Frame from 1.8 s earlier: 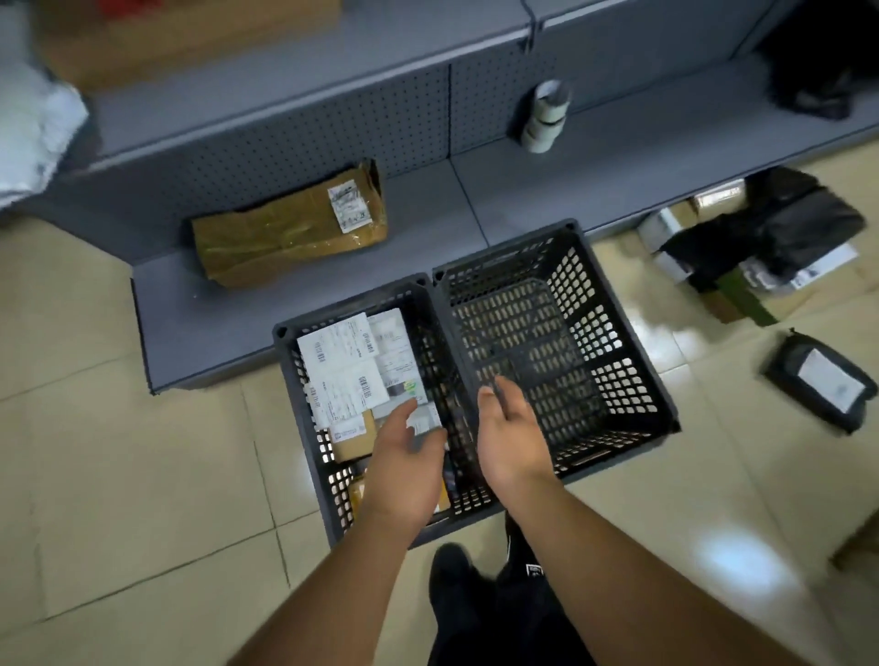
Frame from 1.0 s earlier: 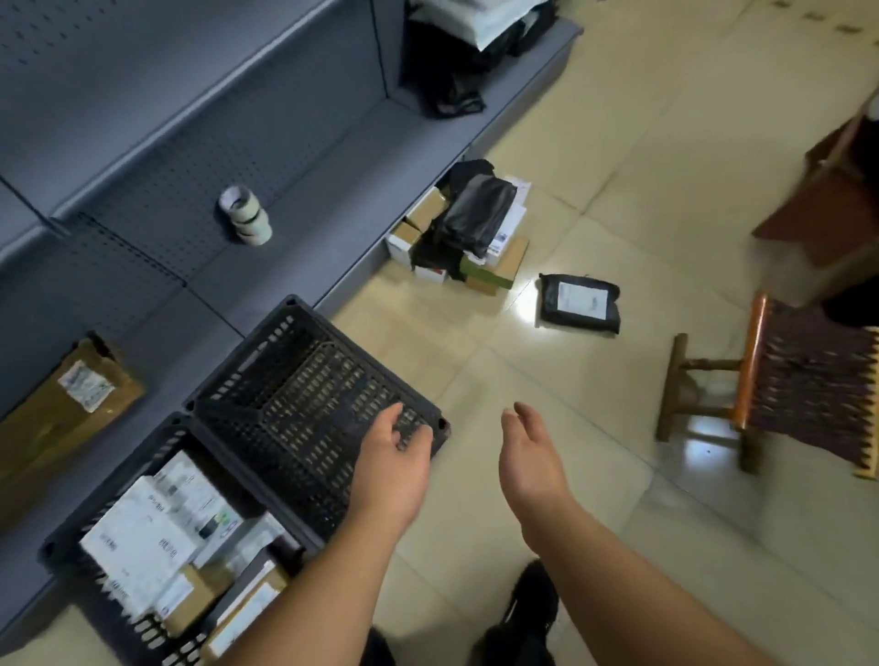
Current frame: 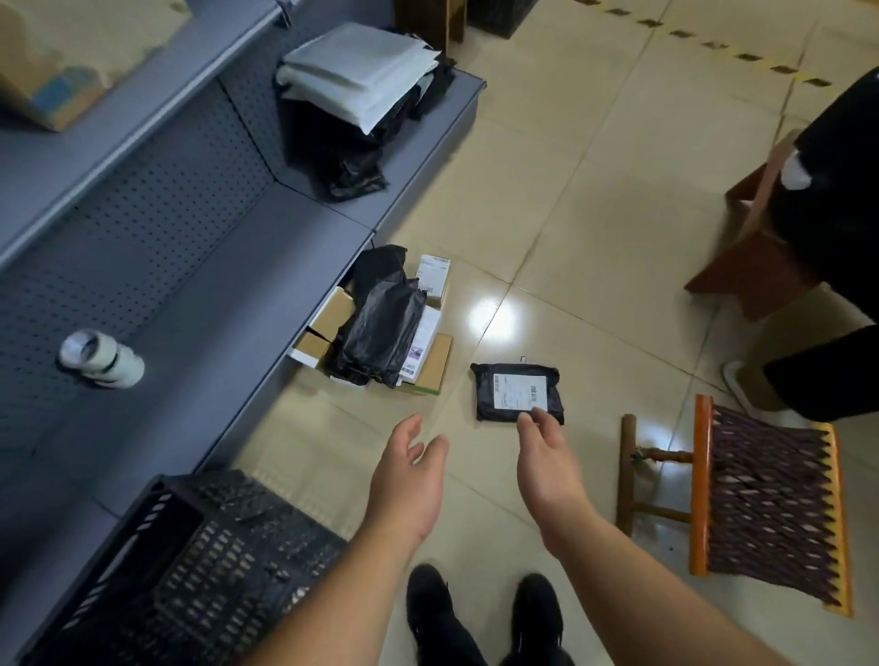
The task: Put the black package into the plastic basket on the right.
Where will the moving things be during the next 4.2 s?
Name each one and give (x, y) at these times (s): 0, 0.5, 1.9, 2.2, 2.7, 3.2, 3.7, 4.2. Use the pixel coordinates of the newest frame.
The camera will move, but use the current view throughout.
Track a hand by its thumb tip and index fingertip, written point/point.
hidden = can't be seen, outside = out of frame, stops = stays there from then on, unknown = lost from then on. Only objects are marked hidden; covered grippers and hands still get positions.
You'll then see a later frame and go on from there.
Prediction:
small black package with white label: (518, 393) (518, 393) (504, 400) (472, 420) (390, 461) (299, 439) (210, 459) (128, 609)
left hand: (439, 434)/(422, 410) (408, 398)/(392, 391) (478, 388)/(476, 390) (452, 419)/(449, 421) (364, 462)/(368, 466) (270, 444)/(278, 448) (170, 460)/(180, 455) (75, 632)/(97, 623)
right hand: (530, 414)/(536, 402) (476, 358)/(478, 358) (518, 367)/(521, 386) (486, 387)/(485, 394) (415, 439)/(412, 443) (309, 417)/(307, 411) (219, 411)/(223, 420) (124, 568)/(121, 560)

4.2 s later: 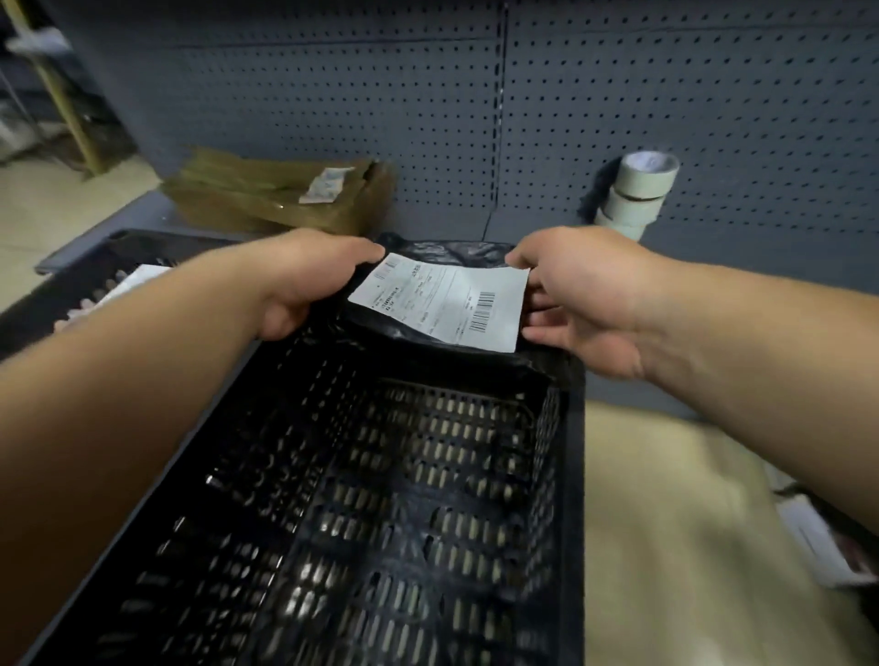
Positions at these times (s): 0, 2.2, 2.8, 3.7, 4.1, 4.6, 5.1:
small black package with white label: (439, 302) (425, 413) (413, 409) stops
left hand: (388, 258)/(394, 288) (403, 428)/(399, 392) (793, 302)/(774, 275) outside outside outside (752, 206)/(769, 247)
right hand: (502, 266)/(498, 266) (441, 352)/(439, 355) outside outside outside outside outside

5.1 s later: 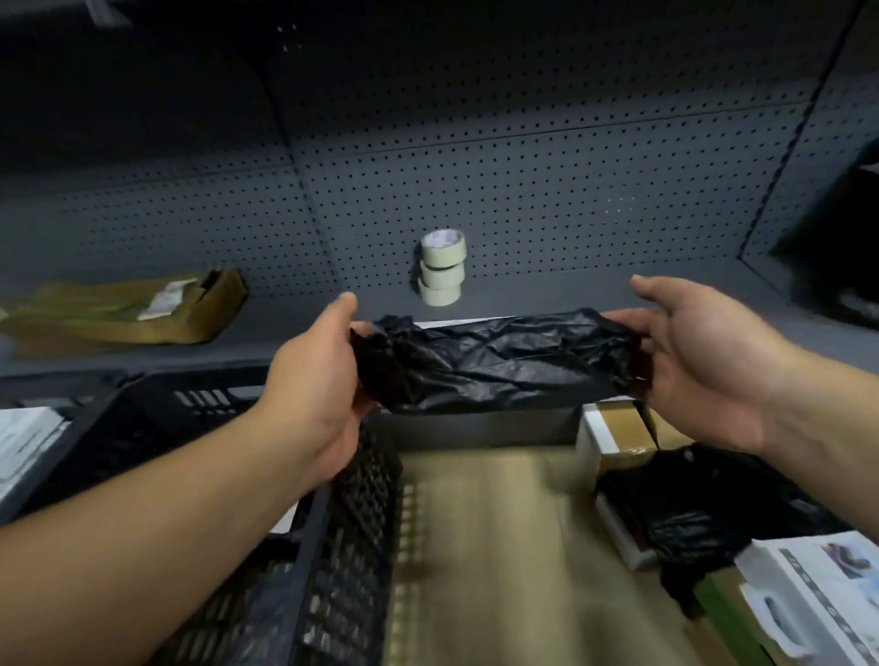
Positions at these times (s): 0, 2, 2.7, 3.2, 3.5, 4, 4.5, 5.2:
wrinkled black package: (500, 361) (210, 575) (230, 540) (230, 569) stops
left hand: (362, 299)/(385, 323) (182, 545)/(190, 548) (216, 593)/(238, 558) (211, 567)/(224, 545) (251, 441)/(256, 440) (411, 366)/(409, 364) (665, 446)/(664, 443) (873, 424)/(828, 434)
right hand: (629, 284)/(578, 328) (221, 571)/(230, 556) (225, 596)/(244, 586) (193, 474)/(204, 484) (258, 383)/(252, 392) (553, 313)/(552, 329) outside/(870, 372) outside

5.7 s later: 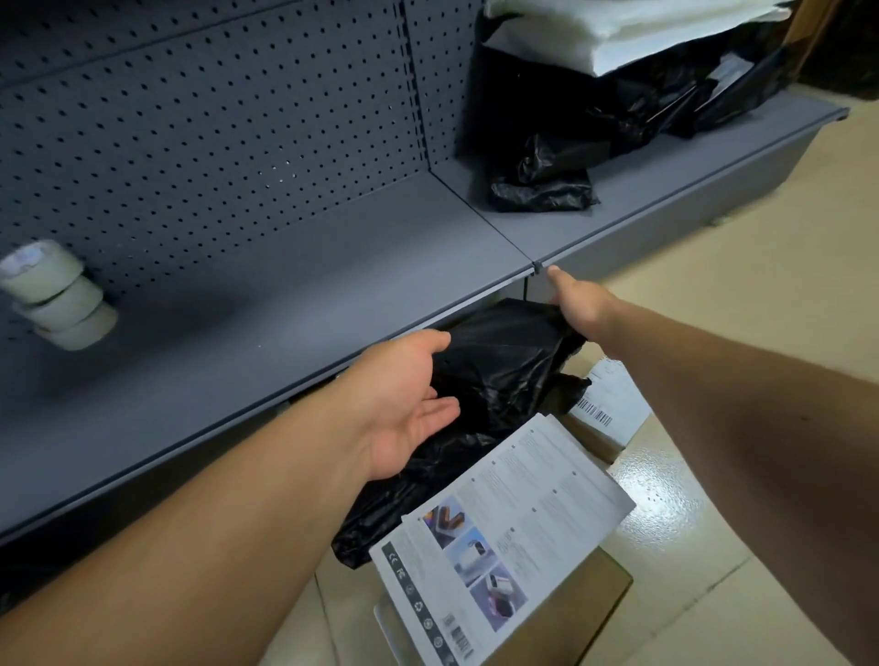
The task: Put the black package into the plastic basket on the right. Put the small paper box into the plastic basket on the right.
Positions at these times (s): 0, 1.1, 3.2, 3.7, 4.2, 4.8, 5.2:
boxy black package: (501, 354) (226, 333) outside outside outside outside outside
left hand: (449, 342)/(434, 363) outside outside outside outside outside outside
right hand: (551, 259)/(551, 301) (270, 205)/(278, 291) outside unknown

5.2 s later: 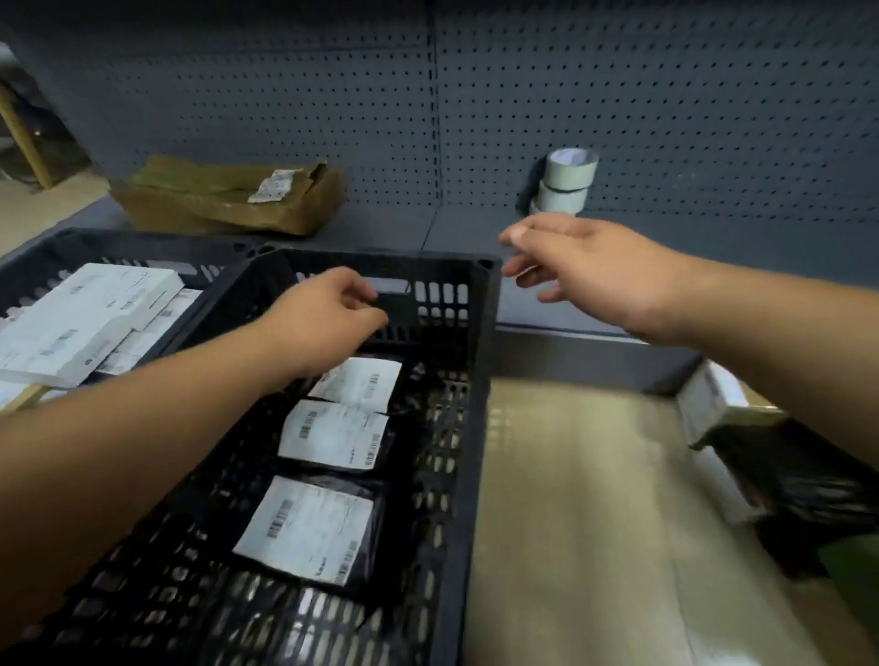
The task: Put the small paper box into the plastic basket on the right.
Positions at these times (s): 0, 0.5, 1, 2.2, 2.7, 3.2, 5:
small brown paper box with white label: hidden (854, 391) (854, 391) outside outside (704, 281) (231, 641)
left hand: (388, 310)/(382, 299) (672, 333)/(642, 315) (845, 416)/(809, 390) outside/(858, 379) outside (661, 258)/(658, 248) (217, 606)/(198, 586)
right hand: (509, 224)/(496, 252) (873, 260)/(822, 293) outside outside outside (826, 226)/(793, 273) (224, 651)/(202, 664)

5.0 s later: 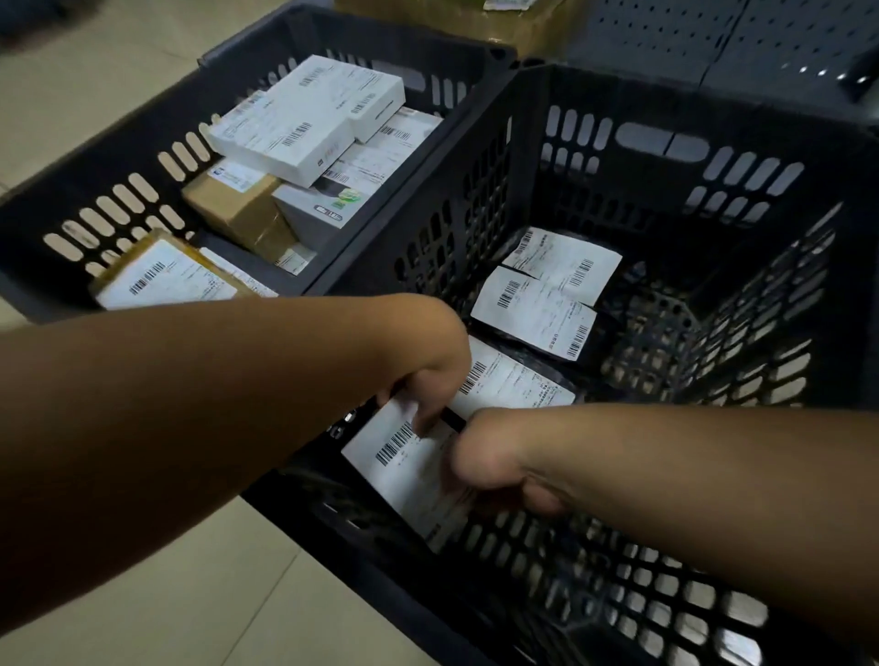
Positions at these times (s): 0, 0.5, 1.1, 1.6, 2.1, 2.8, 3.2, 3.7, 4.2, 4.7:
small brown paper box with white label: (409, 467) (417, 460) (428, 451) stops

